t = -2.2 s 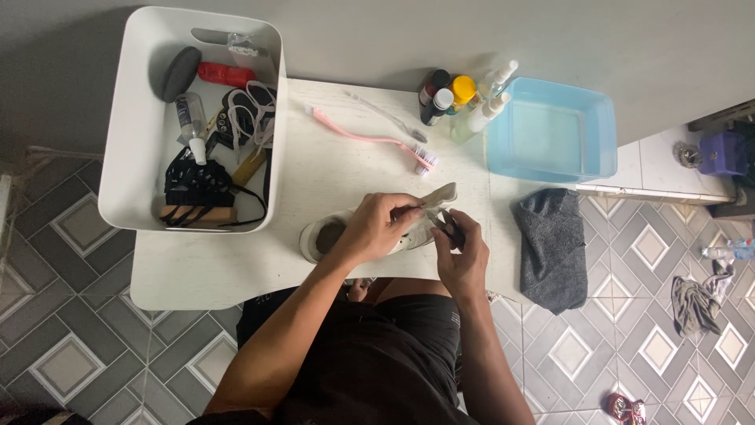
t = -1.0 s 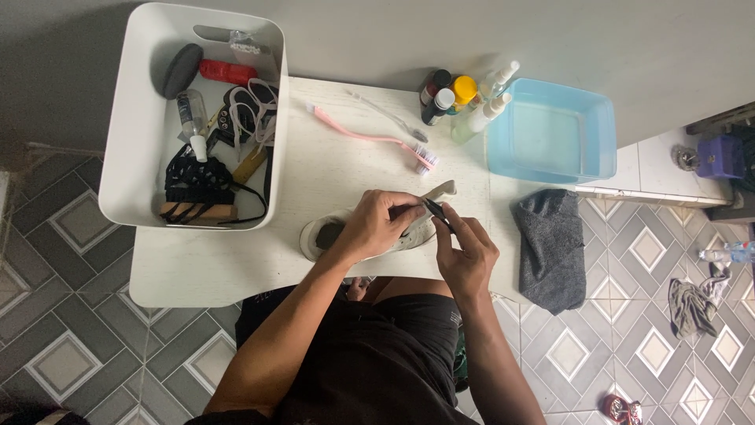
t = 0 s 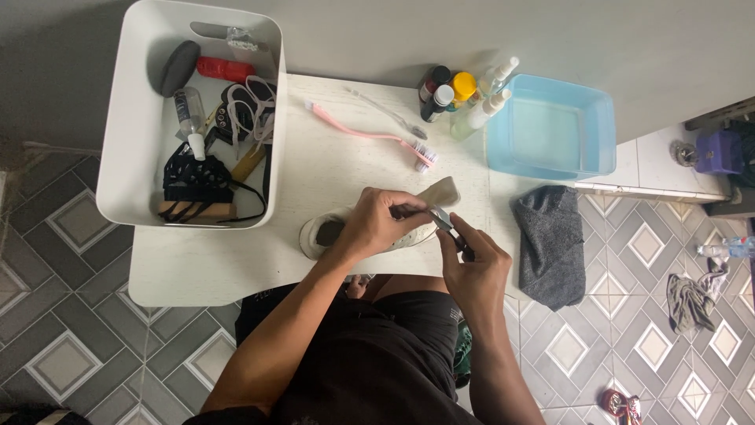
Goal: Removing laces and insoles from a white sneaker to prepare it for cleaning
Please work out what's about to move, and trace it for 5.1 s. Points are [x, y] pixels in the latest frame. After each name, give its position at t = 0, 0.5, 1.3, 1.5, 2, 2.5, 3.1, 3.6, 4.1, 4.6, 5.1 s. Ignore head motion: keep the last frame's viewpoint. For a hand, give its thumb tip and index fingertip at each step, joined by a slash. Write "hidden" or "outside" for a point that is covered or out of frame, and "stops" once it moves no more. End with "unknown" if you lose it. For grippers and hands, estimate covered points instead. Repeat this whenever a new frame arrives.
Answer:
black thread snips: [452, 233] [463, 247] [481, 245] [496, 240] [482, 233] [478, 240] [485, 246] [444, 289] [448, 269] stops
left hand: [429, 217]/[430, 209] [434, 225]/[436, 218] [435, 229]/[437, 222] [434, 219]/[438, 219] [429, 200]/[427, 190] [434, 201]/[439, 199] [430, 209]/[432, 207] [433, 266]/[412, 258] [421, 267]/[415, 263] [414, 269]/[419, 260] [412, 267]/[419, 258]
right hand: [442, 232]/[452, 215] [454, 247]/[464, 232] [469, 243]/[479, 231] [491, 241]/[491, 227] [462, 227]/[454, 244] [462, 235]/[455, 249] [454, 238]/[458, 241] [415, 282]/[430, 294] [439, 278]/[437, 256] [437, 281]/[440, 261] [439, 275]/[442, 258]

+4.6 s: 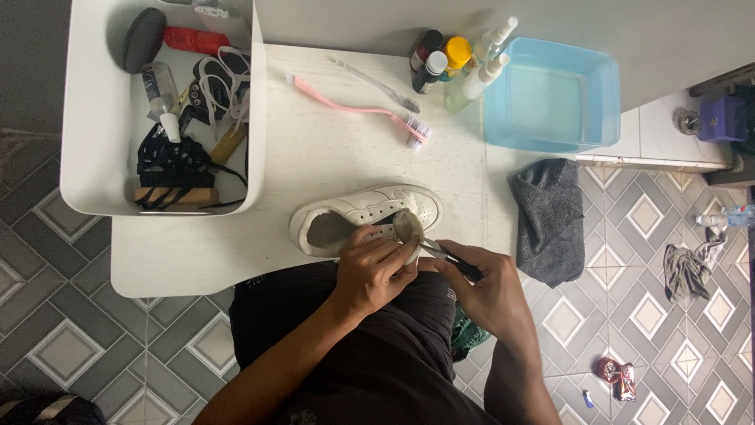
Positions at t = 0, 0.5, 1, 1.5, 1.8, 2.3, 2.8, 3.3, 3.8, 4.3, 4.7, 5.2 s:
black thread snips: [452, 259] [451, 256] [454, 253] [442, 253] [456, 242] [437, 253] [434, 249] [438, 241] [436, 232] [434, 231] [433, 231] [480, 226]
left hand: [411, 252]/[417, 243] [409, 251]/[417, 242] [409, 247]/[408, 243] [410, 249]/[409, 247] [405, 233]/[403, 238] [404, 224]/[397, 228] [395, 208]/[390, 241] [425, 192]/[414, 216] [430, 189]/[419, 208] stops
right hand: [435, 266]/[439, 244] [437, 259]/[440, 241] [438, 257]/[442, 237] [423, 254]/[425, 237] [447, 244]/[446, 225] [405, 257]/[408, 245] [425, 250]/[421, 231] [424, 240]/[440, 220] [427, 231]/[438, 215] [429, 231]/[439, 218] [429, 231]/[436, 221] [483, 236]/[466, 217]

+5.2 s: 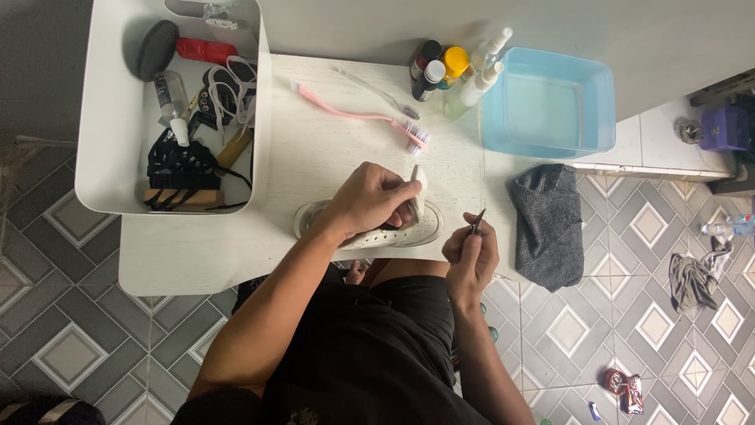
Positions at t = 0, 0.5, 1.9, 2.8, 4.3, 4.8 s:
black thread snips: [477, 224] [478, 233] [486, 229] [459, 236] [483, 228] [484, 231]
left hand: [422, 188]/[413, 208] [366, 218]/[372, 190] [437, 222]/[440, 217] [438, 213]/[438, 218] [448, 221]/[449, 221] [362, 205]/[369, 179]
right hand: [479, 234]/[463, 216] [444, 229]/[451, 229] [492, 233]/[466, 224] [446, 232]/[459, 217] [466, 225]/[460, 240] [466, 237]/[462, 236]

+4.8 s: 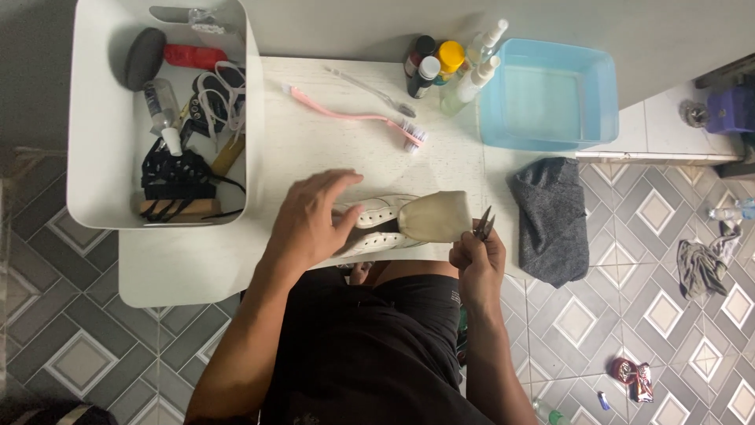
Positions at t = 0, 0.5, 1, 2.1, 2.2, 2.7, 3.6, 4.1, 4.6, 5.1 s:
white sneaker: [377, 223] [372, 235] [367, 232] [363, 230] [363, 229] [362, 229] [363, 229] [361, 232] stops
black thread snips: [484, 227] [489, 240] [475, 247] [446, 255] [441, 255] [438, 253] [440, 251] [452, 245] [444, 243] [452, 256]
left hand: [357, 206]/[363, 179] [370, 247]/[363, 219] [416, 234]/[421, 203] [410, 248]/[403, 242] [410, 248]/[403, 243] [407, 247]/[404, 243] [395, 243]/[405, 242] [399, 255]/[390, 259] [402, 286]/[391, 281] [347, 251]/[356, 244]
right hand: [466, 233]/[461, 233] [473, 250]/[470, 242] [454, 255]/[451, 254] [431, 260]/[436, 234] [430, 261]/[436, 235] [429, 256]/[433, 233] [426, 253]/[427, 236] [443, 246]/[439, 229] [438, 257]/[426, 238] [422, 252]/[426, 252]

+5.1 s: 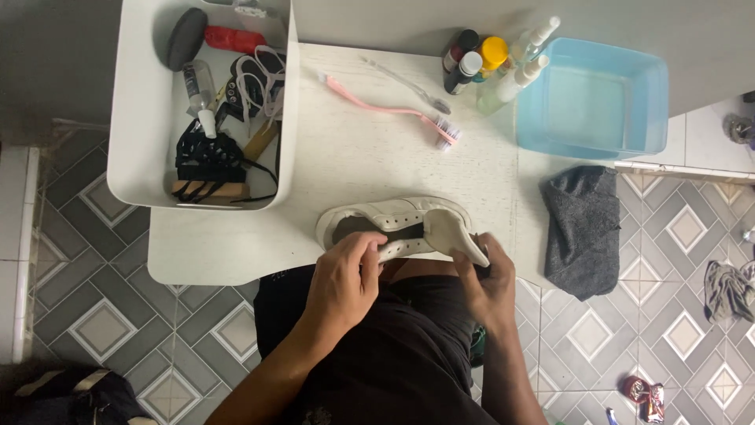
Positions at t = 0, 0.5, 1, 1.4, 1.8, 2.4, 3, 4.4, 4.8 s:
white sneaker: [395, 230] [391, 230] [388, 230] [393, 226] [402, 227] [408, 245] [411, 246] [406, 243] [406, 242]
black thread snips: [481, 257] [455, 266] [474, 264] [478, 251] [480, 251] [485, 239] [485, 237] [502, 211] [498, 209]
left hand: [378, 243]/[387, 237] [395, 266]/[389, 211] [374, 253]/[379, 237] [369, 250]/[364, 228] [370, 262]/[344, 205] [433, 223]/[440, 208] [473, 179]/[464, 180] [462, 197]/[468, 203] [460, 197]/[465, 201]
right hand: [451, 251]/[454, 252] [429, 258]/[424, 245] [446, 245]/[450, 245] [485, 228]/[480, 231] [488, 229]/[483, 235] [486, 226]/[480, 229] [480, 226]/[475, 229] [487, 216]/[497, 195] [485, 212]/[495, 195]

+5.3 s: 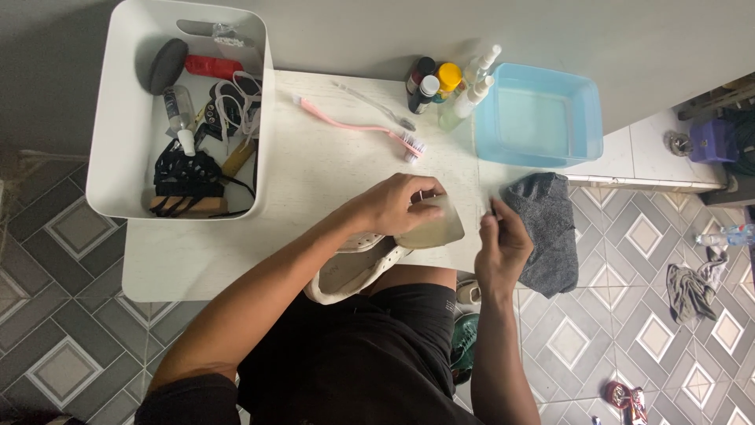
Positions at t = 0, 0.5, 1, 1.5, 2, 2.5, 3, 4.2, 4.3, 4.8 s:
white sneaker: [380, 250] [380, 249] [381, 250] [377, 249] [374, 250] [372, 252] [379, 256] [388, 242] [392, 241] [390, 248]
black thread snips: [493, 216] [476, 233] [480, 231] [481, 237] [472, 232] [470, 242] [457, 256] [448, 239] [454, 240] [451, 234]
left hand: [439, 207]/[440, 205] [445, 180]/[431, 204] [441, 196]/[418, 212] [434, 203]/[415, 214] [410, 203]/[409, 222] [397, 198]/[405, 228] [356, 296]/[340, 248] [373, 294]/[363, 259] [367, 296]/[364, 264] [363, 273]/[343, 261]
right hand: [488, 215]/[488, 201] [462, 233]/[453, 233] [483, 237]/[473, 220] [475, 237]/[482, 222] [472, 239]/[475, 223] [458, 249]/[460, 227] [419, 251]/[435, 268] [420, 261]/[439, 234] [424, 264]/[439, 241] [419, 261]/[440, 227]

